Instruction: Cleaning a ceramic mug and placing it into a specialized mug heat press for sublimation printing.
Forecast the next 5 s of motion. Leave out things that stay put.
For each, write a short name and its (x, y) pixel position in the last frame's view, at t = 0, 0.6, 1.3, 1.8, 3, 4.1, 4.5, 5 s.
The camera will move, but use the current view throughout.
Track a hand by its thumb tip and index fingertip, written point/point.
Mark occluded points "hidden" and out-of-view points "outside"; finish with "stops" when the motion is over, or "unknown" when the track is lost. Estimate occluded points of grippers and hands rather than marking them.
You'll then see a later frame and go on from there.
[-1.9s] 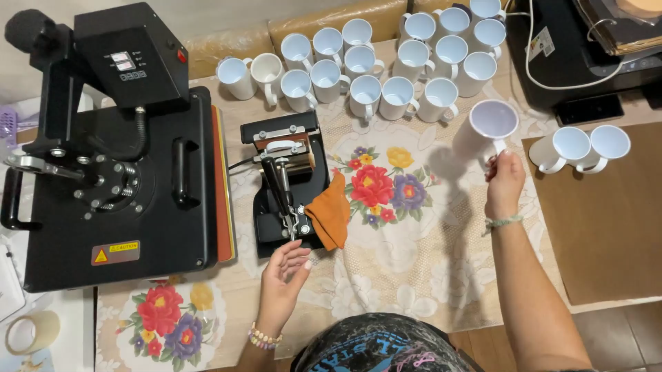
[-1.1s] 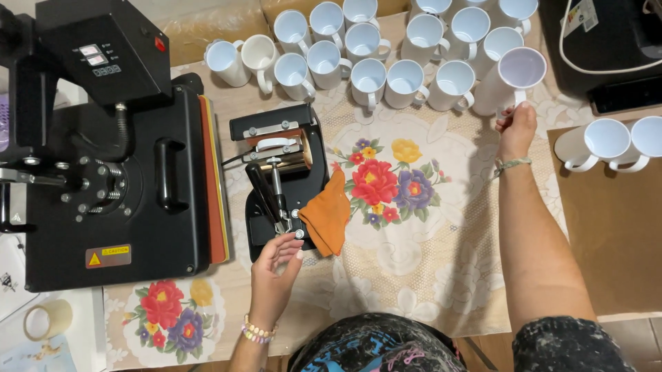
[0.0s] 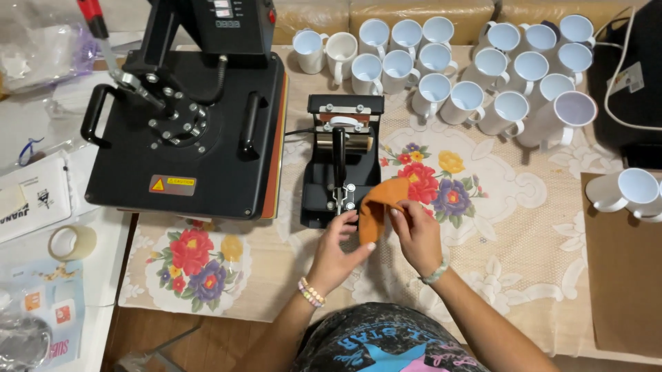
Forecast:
orange cloth: (381, 205) (402, 257) (391, 271) (360, 259) (116, 188) (143, 75) (133, 137) (183, 191)
left hand: (373, 247)/(354, 213) (353, 252)/(360, 247) (407, 266)/(401, 249) (353, 259)/(354, 248) (119, 210)/(120, 176) (138, 71)/(146, 68) (125, 153)/(136, 124) (158, 189)/(157, 176)
right hand: (394, 213)/(395, 207) (431, 244)/(406, 244) (394, 250)/(379, 251) (385, 253)/(363, 236) (285, 233)/(283, 234) (282, 220)/(283, 218) (252, 215)/(255, 213) (263, 224)/(265, 222)

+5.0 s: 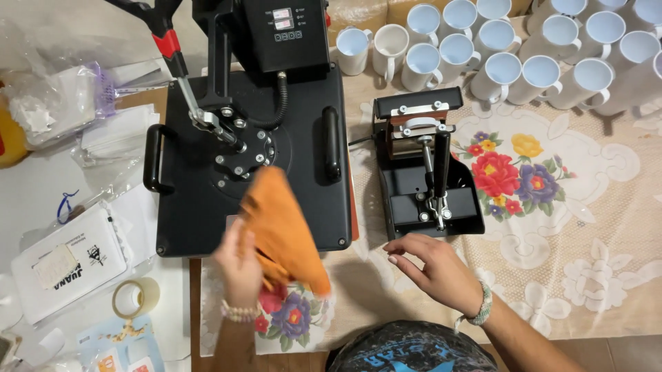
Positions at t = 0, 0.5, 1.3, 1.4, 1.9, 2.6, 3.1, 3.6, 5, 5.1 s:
orange cloth: (281, 232) (244, 180) (202, 206) (226, 217) (388, 295) (431, 312) (438, 277) stops
left hand: (249, 233)/(242, 219) (258, 189)/(261, 165) (225, 213)/(217, 186) (251, 224)/(239, 196) (372, 299)/(384, 265) (192, 195)/(175, 206) (147, 200)/(161, 211) (196, 241)/(177, 241) (317, 249)/(321, 250) (317, 247)/(321, 247)
right hand: (391, 258)/(387, 254) (411, 263)/(406, 256) (406, 267)/(401, 261) (400, 268)/(396, 263) (386, 265)/(373, 247) (398, 286)/(397, 269) (392, 274)/(391, 262) (354, 277)/(353, 271) (370, 265)/(366, 257) (370, 265)/(367, 258)

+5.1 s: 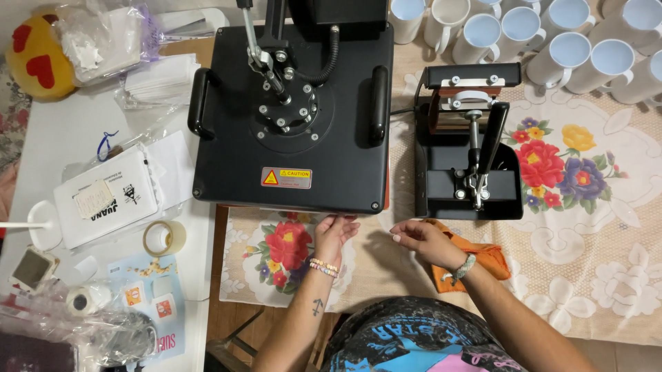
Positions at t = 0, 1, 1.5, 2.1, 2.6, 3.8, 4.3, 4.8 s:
orange cloth: (471, 260) (471, 260) (471, 260) (471, 260) (471, 260) (473, 260) (493, 267) outside
black flat heat press with red-grip lever: (289, 110) (287, 114) (301, 119) (294, 119) stops
left hand: (342, 215)/(345, 217) (203, 87)/(181, 78) (216, 115)/(207, 88) (208, 118)/(205, 95) (217, 123)/(212, 106) (466, 258)/(459, 238) (460, 251)/(455, 247) (631, 273)/(634, 272)
right hand: (394, 238)/(391, 231) outside unknown

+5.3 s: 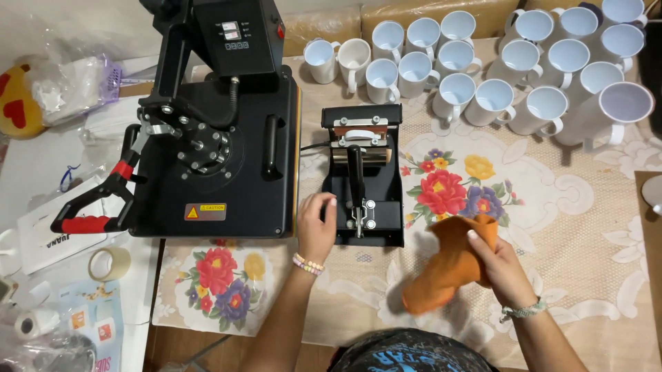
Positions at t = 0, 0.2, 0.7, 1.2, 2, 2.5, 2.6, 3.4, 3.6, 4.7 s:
orange cloth: (451, 261) (447, 248) (432, 221) (447, 204) (386, 214) stops
left hand: (335, 202)/(337, 200) (318, 183)/(321, 179) (371, 145)/(365, 145) (364, 148)/(363, 159) (358, 150)/(357, 160) (359, 151)/(359, 161) stops
right hand: (467, 235)/(460, 245) (468, 228)/(456, 232) (451, 201)/(442, 218) (437, 212)/(443, 220) (390, 193)/(403, 187) stops

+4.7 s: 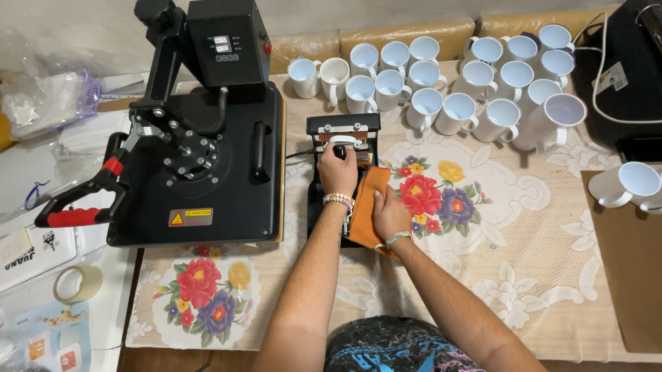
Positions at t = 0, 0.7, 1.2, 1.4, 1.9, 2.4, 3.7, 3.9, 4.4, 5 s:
orange cloth: (369, 208) (369, 208) (369, 207) (369, 207) (369, 207) (369, 207) (369, 209) (369, 213) (377, 208) (398, 203)
right hand: (374, 192)/(384, 187) (374, 192)/(384, 188) (374, 192)/(384, 187) (374, 191)/(384, 187) (374, 191)/(385, 187) (373, 192)/(384, 187) (371, 194)/(385, 186) (357, 223)/(385, 193) (378, 243)/(366, 214) (388, 223)/(386, 204)

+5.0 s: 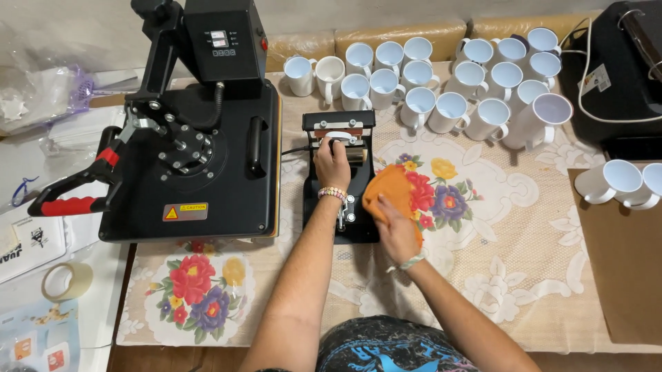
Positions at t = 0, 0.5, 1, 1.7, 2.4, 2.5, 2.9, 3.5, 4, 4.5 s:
orange cloth: (391, 198) (381, 199) (377, 199) (382, 200) (383, 197) (382, 196) (383, 195) (375, 191) stops
left hand: (338, 143)/(342, 151) (338, 142)/(342, 153) (339, 143)/(341, 154) (340, 142)/(336, 149) (332, 143)/(331, 149) (330, 143)/(329, 148) (330, 145)/(329, 148) (328, 142)/(327, 146) (338, 143)/(337, 147) (346, 143)/(345, 149)
right hand: (381, 218)/(379, 199) (359, 203)/(357, 190) (365, 187)/(381, 172) (369, 186)/(375, 173) (367, 188)/(374, 172) (365, 188)/(373, 172) (365, 188)/(374, 172) (361, 183)/(369, 168) (366, 184)/(367, 166) (369, 186)/(367, 184)

